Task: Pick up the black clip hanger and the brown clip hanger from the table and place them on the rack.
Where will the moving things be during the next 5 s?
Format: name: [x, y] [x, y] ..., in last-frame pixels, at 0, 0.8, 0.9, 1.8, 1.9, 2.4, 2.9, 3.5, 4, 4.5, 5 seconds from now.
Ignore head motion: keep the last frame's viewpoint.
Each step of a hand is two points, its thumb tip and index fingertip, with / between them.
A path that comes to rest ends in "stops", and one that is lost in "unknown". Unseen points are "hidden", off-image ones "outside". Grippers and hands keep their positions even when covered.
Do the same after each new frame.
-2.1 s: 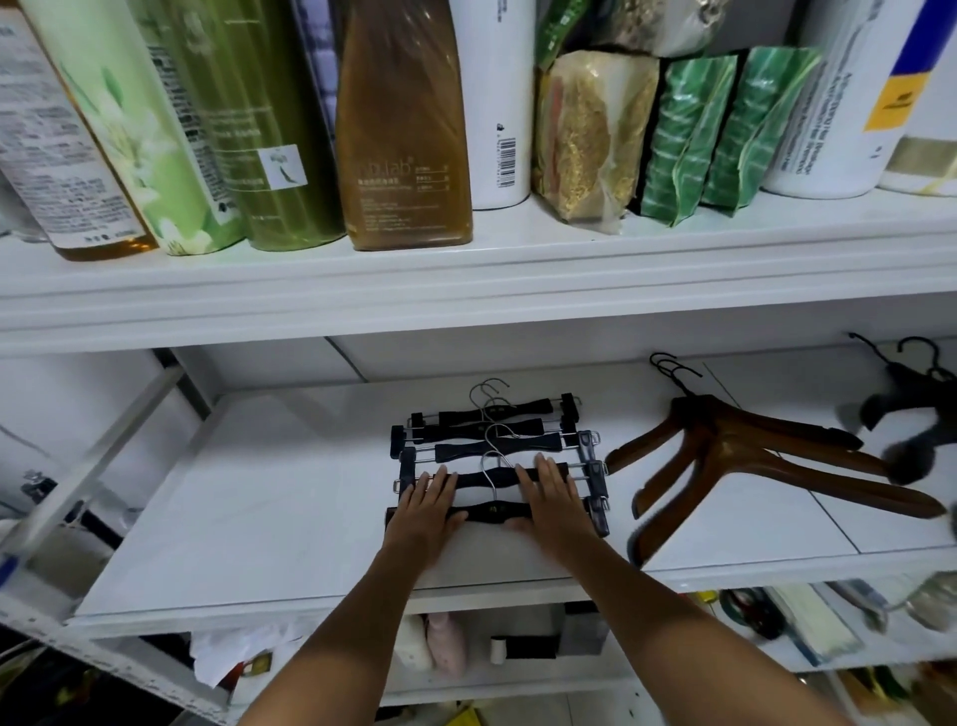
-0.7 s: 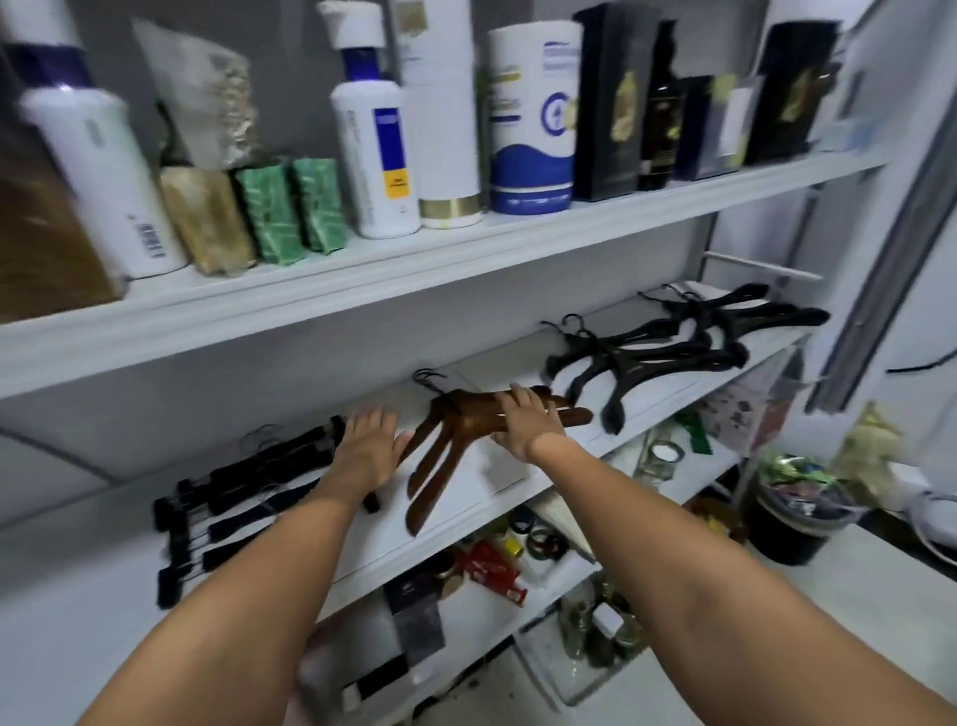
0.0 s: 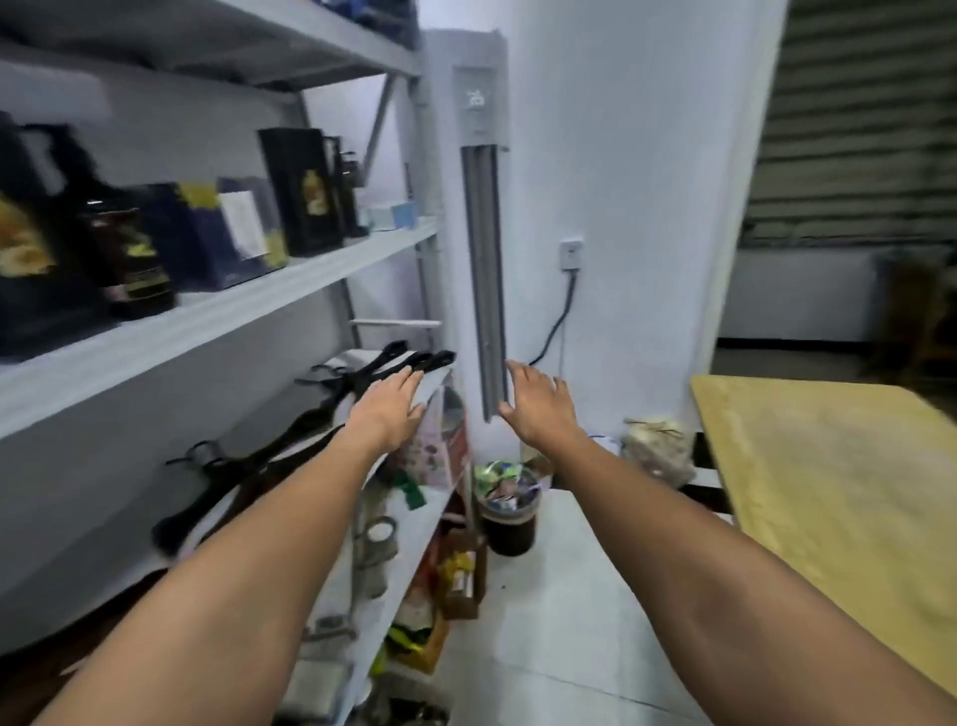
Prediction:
left hand: [424, 397]/[417, 363] [883, 414]/[894, 385] [930, 420]/[947, 391] outside outside outside outside outside outside outside outside
right hand: [503, 402]/[512, 360] outside outside outside outside outside outside outside outside outside outside

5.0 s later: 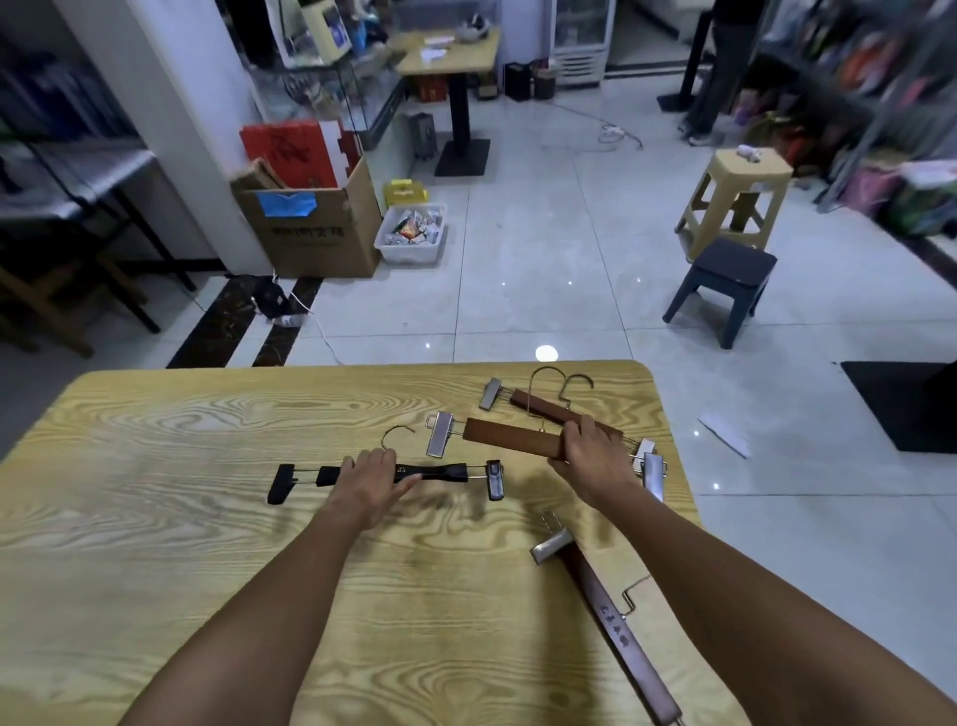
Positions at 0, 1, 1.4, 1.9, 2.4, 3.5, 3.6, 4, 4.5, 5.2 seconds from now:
black clip hanger: [390, 475] outside outside hidden hidden hidden hidden hidden hidden hidden
brown wooden clip hanger: [541, 443] [294, 407] outside hidden hidden hidden hidden hidden hidden hidden
left hand: [417, 472]/[389, 464] [21, 688]/outside unknown
right hand: [548, 453]/[567, 433] [313, 433]/[332, 400] outside/[19, 701] unknown

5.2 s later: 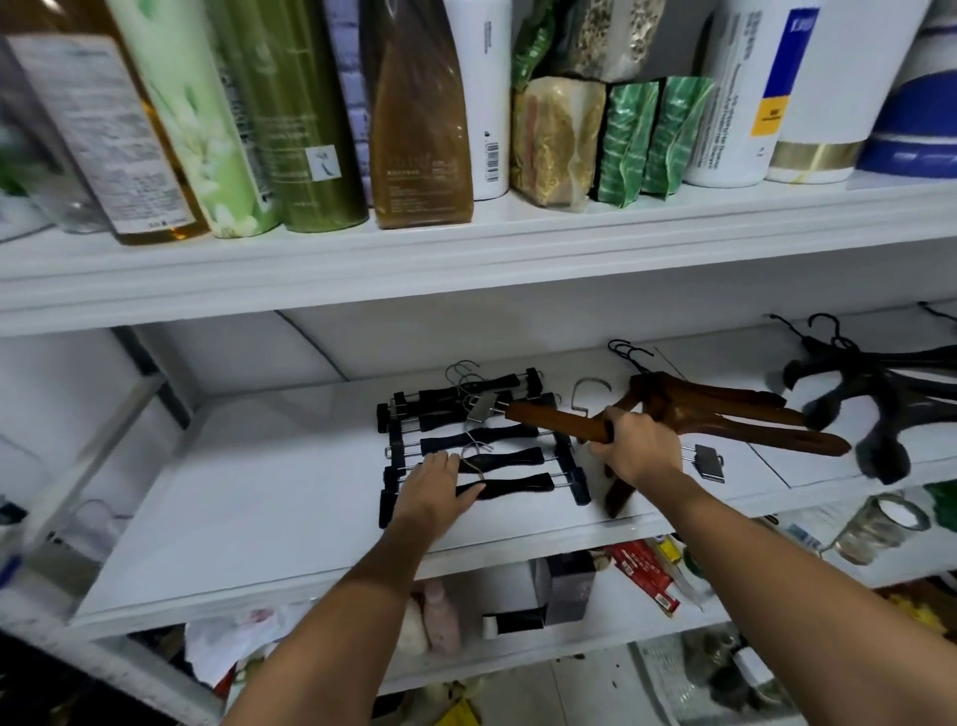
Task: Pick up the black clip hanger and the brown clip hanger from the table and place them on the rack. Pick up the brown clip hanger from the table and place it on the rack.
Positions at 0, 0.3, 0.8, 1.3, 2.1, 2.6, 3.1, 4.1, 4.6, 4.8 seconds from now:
brown wooden clip hanger: [588, 428] [531, 434] [393, 471] [250, 492] [251, 485] [245, 482] [252, 490] hidden hidden hidden
left hand: [482, 478]/[458, 458] [385, 453]/[372, 438] [265, 468]/[255, 460] [206, 493]/[216, 474] [231, 506]/[236, 470] [232, 499]/[234, 463] [321, 424]/[333, 384] outside unknown
right hand: [593, 435]/[603, 429] [542, 441]/[549, 430] [398, 476]/[408, 458] [259, 502]/[285, 478] [270, 487]/[283, 463] [270, 484]/[286, 441] [349, 418]/[373, 377] outside unknown

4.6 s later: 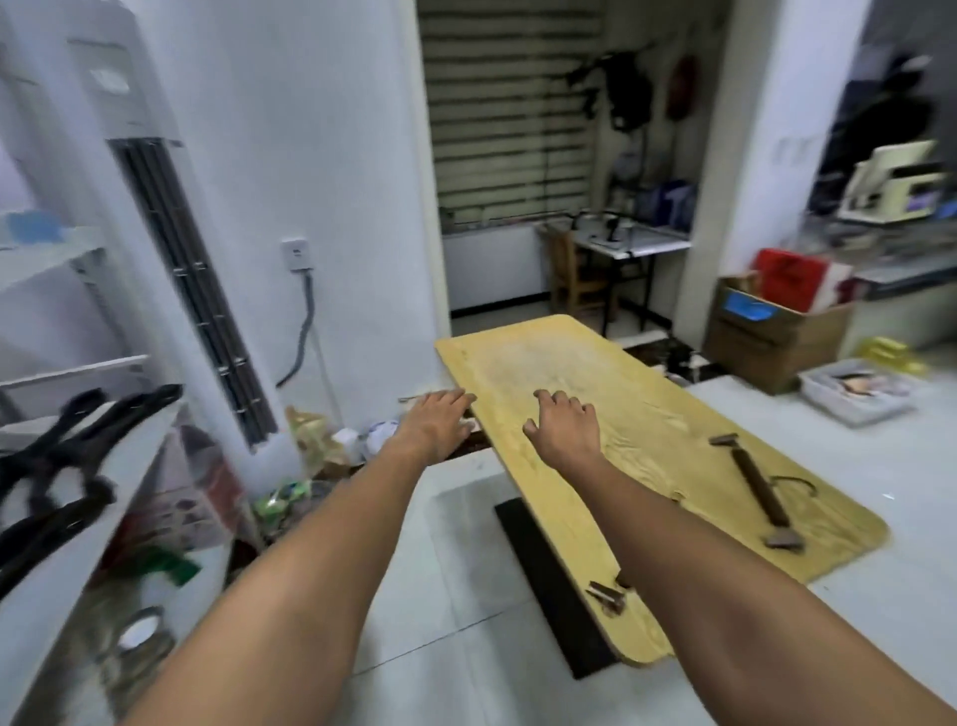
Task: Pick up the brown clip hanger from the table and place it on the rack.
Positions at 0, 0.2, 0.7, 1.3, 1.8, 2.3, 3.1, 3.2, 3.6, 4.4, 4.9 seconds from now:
brown wooden clip hanger: [631, 569] [631, 569] [631, 569] [631, 569] [646, 534] [652, 508] [638, 440] [641, 440] [644, 442] [498, 373] [306, 392]
brown wooden clip hanger: [760, 486] [760, 486] [760, 486] [760, 486] [760, 486] [760, 486] [759, 482] [755, 484] [739, 496] [579, 346] [386, 336]
left hand: [473, 420]/[471, 388] [516, 398]/[521, 372] [610, 423]/[626, 401] [668, 505]/[697, 497] [645, 535]/[676, 540] [647, 519]/[663, 515] [634, 460]/[631, 450] [635, 459]/[632, 451] [640, 461]/[637, 453] [500, 390]/[491, 383] [313, 405]/[301, 392]
right hand: [528, 421]/[538, 394] [571, 406]/[586, 381] [662, 433]/[689, 411] [738, 481]/[762, 465] [729, 486]/[749, 473] [728, 492]/[746, 484] [757, 500]/[774, 487] [763, 496]/[776, 488] [743, 504]/[759, 496] [583, 347]/[587, 345] [395, 342]/[392, 338]

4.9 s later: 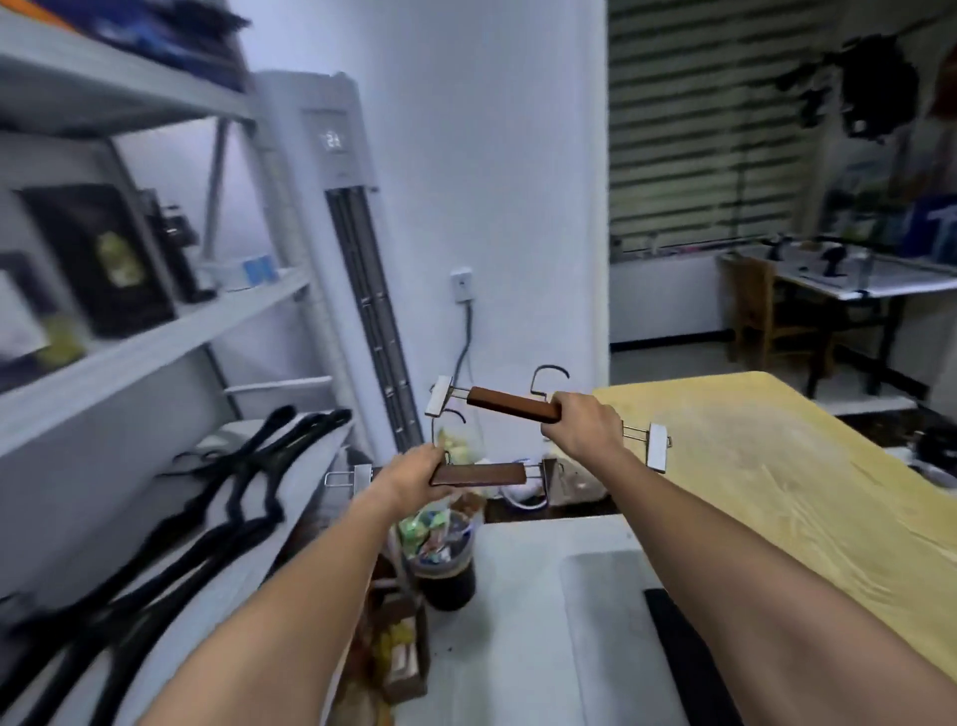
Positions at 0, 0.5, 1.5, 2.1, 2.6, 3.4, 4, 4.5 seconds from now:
brown wooden clip hanger: [447, 475] [133, 633] hidden hidden hidden hidden hidden hidden
brown wooden clip hanger: [541, 412] [240, 497] outside hidden hidden hidden hidden hidden
left hand: [453, 487]/[441, 466] [143, 647]/[124, 630] unknown
right hand: [553, 425]/[549, 417] [245, 517]/[252, 504] outside unknown

